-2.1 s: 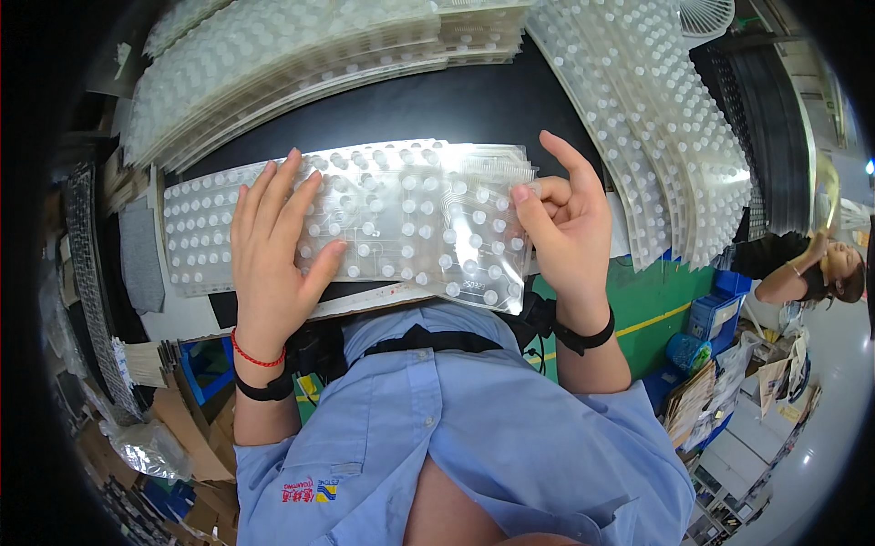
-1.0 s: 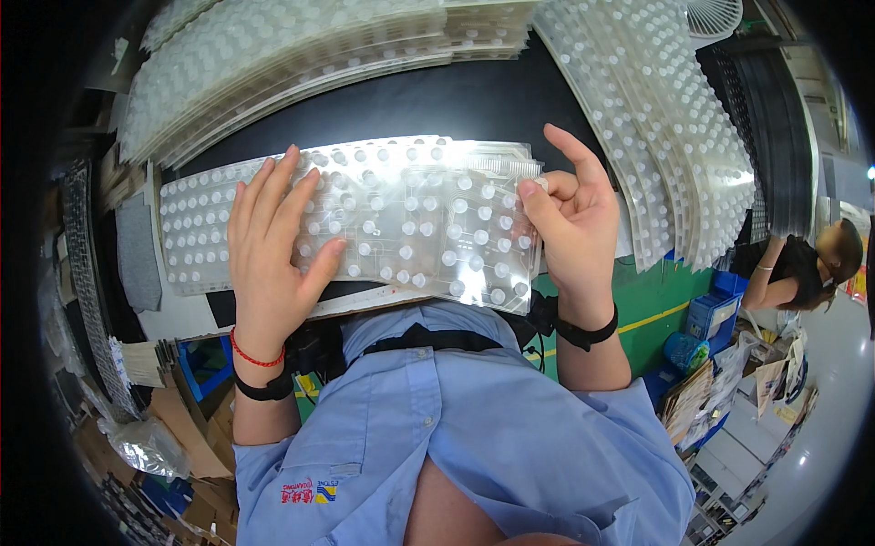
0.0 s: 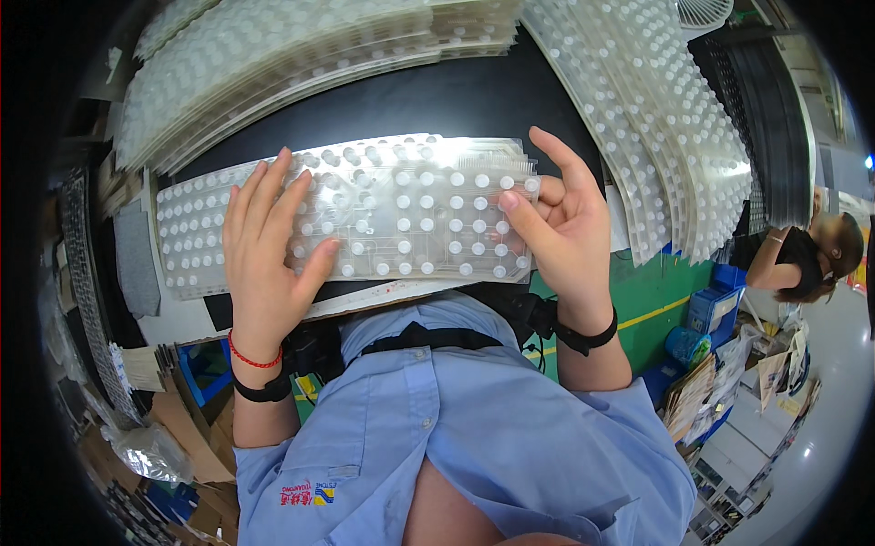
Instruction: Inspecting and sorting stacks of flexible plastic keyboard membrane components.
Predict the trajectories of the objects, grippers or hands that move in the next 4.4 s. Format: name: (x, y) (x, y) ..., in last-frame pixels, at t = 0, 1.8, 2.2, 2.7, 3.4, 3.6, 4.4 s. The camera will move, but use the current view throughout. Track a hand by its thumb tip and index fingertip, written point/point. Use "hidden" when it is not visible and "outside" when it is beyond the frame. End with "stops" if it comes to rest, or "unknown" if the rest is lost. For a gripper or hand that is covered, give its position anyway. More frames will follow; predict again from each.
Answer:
clear dotted keyboard membrane: (344, 222) (301, 13) stops
clear dotted keyboard membrane: hidden (319, 220) (352, 219) (365, 228) (372, 223) (376, 223) (673, 97)
left hand: (316, 242)/(305, 175) (315, 293)/(312, 252) (336, 294)/(331, 251) (340, 290)/(338, 250) (335, 289)/(333, 249) stops
right hand: (506, 200)/(531, 141) (554, 44)/(552, 55) (531, 179)/(539, 161) (546, 179)/(538, 183) (545, 194)/(563, 144) (549, 218)/(541, 185) (756, 254)/(770, 246)

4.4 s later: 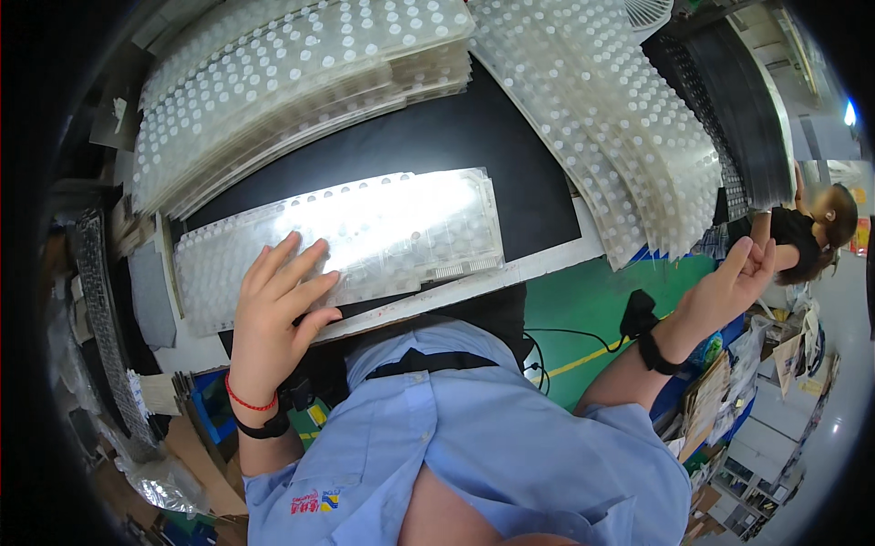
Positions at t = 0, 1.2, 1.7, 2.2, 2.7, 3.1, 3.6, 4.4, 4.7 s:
clear dotted keyboard membrane: (342, 246) (342, 252) (348, 254) (348, 256) (347, 257) (347, 256) (347, 256) (658, 90) (615, 94)
left hand: (331, 316)/(326, 278) (308, 250)/(287, 193) (301, 254)/(282, 199) (302, 255)/(280, 208) (300, 257)/(276, 211) (301, 257)/(278, 209) (299, 257)/(277, 210) (345, 313)/(334, 238) (343, 317)/(344, 254)
right hand: (731, 233)/(746, 223) (484, 189)/(480, 215) (488, 197)/(489, 217) (496, 188)/(485, 209) (489, 188)/(485, 212) (489, 196)/(483, 211) (495, 195)/(484, 211) (728, 229)/(732, 215) (743, 244)/(756, 240)

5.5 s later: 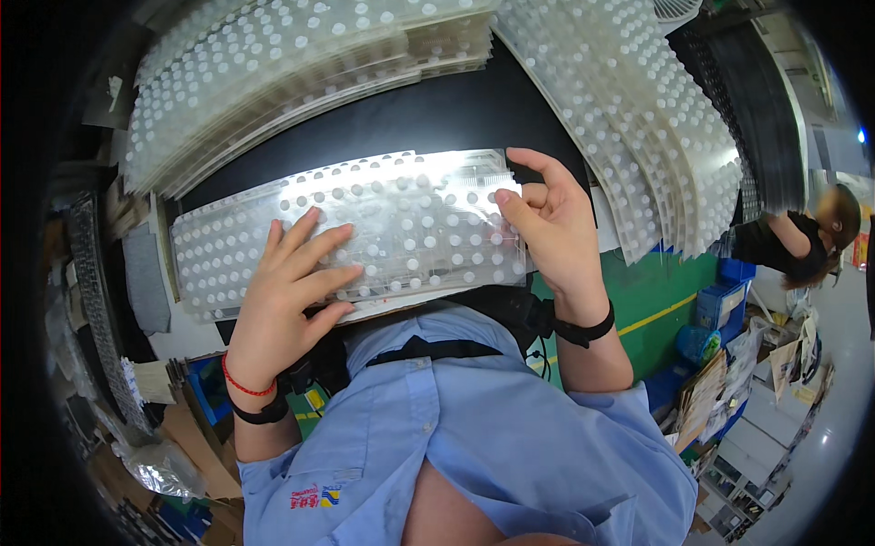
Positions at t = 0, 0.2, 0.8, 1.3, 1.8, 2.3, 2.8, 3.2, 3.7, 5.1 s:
clear dotted keyboard membrane: (355, 239) (355, 241) (353, 241) (341, 241) (305, 258) (312, 190) (272, 13) (284, 30) (278, 40) (287, 50)
clear dotted keyboard membrane: hidden hidden hidden hidden (248, 308) (248, 308) (248, 308) (248, 308) (248, 308) (334, 231)
left hand: (340, 313)/(352, 279) (340, 312)/(353, 274) (340, 308)/(352, 274) (328, 300)/(342, 276) (273, 267)/(268, 233) (174, 260)/(159, 230) (123, 89)/(124, 89) (145, 97)/(146, 95) (181, 156)/(128, 115) (340, 294)/(338, 257)
right hand: (498, 198)/(507, 162) (498, 201)/(511, 160) (504, 203)/(509, 168) (529, 226)/(513, 173) (508, 213)/(499, 191) (575, 117)/(568, 108) outside outside outside (485, 258)/(482, 204)

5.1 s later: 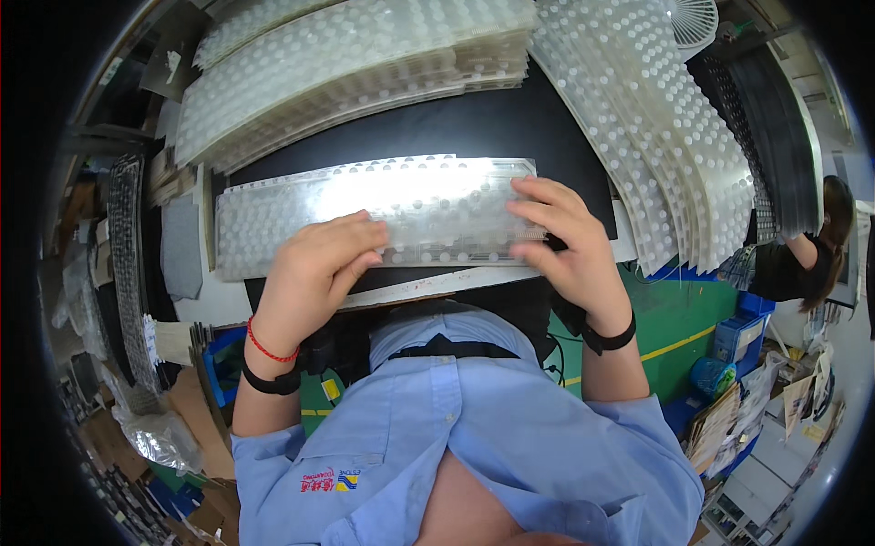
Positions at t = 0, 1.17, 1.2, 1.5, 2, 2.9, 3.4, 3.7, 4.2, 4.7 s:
clear dotted keyboard membrane: (380, 216) (391, 237) (392, 238) (391, 239) (391, 238) (391, 236) (392, 241) (392, 247) (391, 254) (384, 261)
left hand: (376, 276)/(379, 242) (320, 198)/(328, 182) (320, 198)/(328, 182) (320, 198)/(327, 183) (318, 199)/(323, 185) (227, 262)/(231, 243) (220, 281)/(220, 273) (218, 281)/(226, 275) (218, 278)/(226, 273) (205, 286)/(211, 275)
right hand: (513, 255)/(514, 206) (536, 204)/(532, 193) (535, 205)/(533, 188) (533, 215)/(543, 178) (536, 209)/(542, 178) (536, 214)/(525, 198) (551, 191)/(528, 208) (547, 205)/(531, 216) (548, 210)/(532, 217) (550, 213)/(534, 223)

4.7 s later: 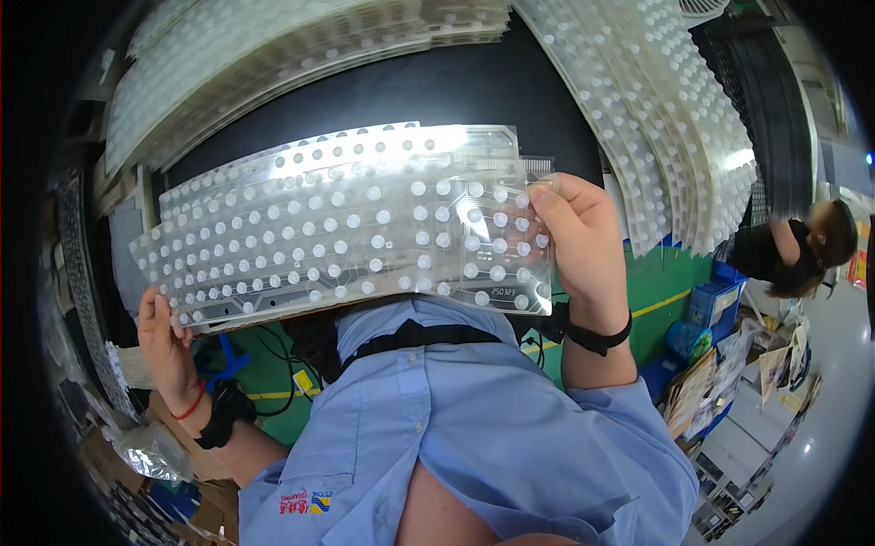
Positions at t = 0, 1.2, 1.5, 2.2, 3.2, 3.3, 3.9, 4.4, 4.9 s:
clear dotted keyboard membrane: (344, 243) outside (281, 3) stops
clear dotted keyboard membrane: hidden (334, 208) (334, 208) (354, 218) (409, 185) (568, 65) (677, 84) stops
clear dotted keyboard membrane: hidden hidden hidden hidden hidden (345, 201) (341, 180) (330, 234) (347, 221)
left hand: (158, 298)/(163, 284) (228, 235)/(205, 175) (281, 284)/(283, 239) (292, 290)/(293, 253) (282, 281)/(234, 231) (288, 279)/(243, 214) (231, 231)/(225, 220) (225, 205)/(228, 180) (282, 249)/(268, 171)
right hand: (534, 191)/(515, 202) outside (531, 155)/(544, 117) (542, 177)/(538, 152) (646, 224)/(645, 200) (728, 242)/(732, 222) (730, 294)/(763, 227) (493, 181)/(477, 196) (501, 176)/(489, 190)

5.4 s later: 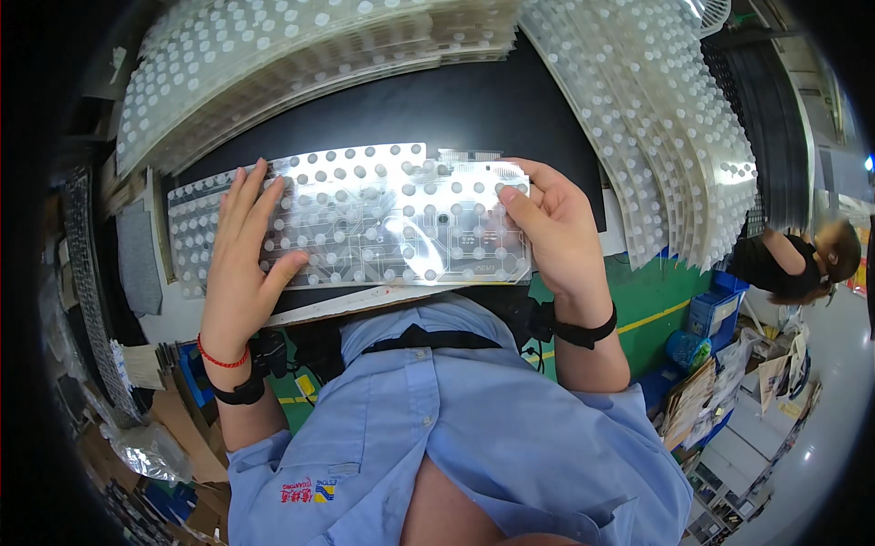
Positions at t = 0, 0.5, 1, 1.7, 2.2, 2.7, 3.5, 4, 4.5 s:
clear dotted keyboard membrane: (353, 229) (351, 232) (342, 236) (345, 239) (361, 232) (768, 125) (694, 105) stops
clear dotted keyboard membrane: (349, 222) (349, 222) (349, 222) (349, 222) (349, 222) (349, 222) (307, 196) (318, 193) (328, 216)
left hand: (293, 253)/(279, 180) (210, 270)/(192, 219) (231, 267)/(210, 223) (232, 265)/(212, 222) (230, 263)/(205, 222) (219, 248)/(175, 216) (192, 262)/(166, 237) (205, 266)/(166, 247) (200, 260)/(156, 224)
right hand: (505, 192)/(495, 171) (536, 206)/(536, 160) (507, 189)/(518, 155) (504, 202)/(521, 151) (503, 247)/(502, 195) (759, 270)/(761, 265) (499, 213)/(516, 157) (478, 163)/(477, 154) (486, 174)/(497, 143)

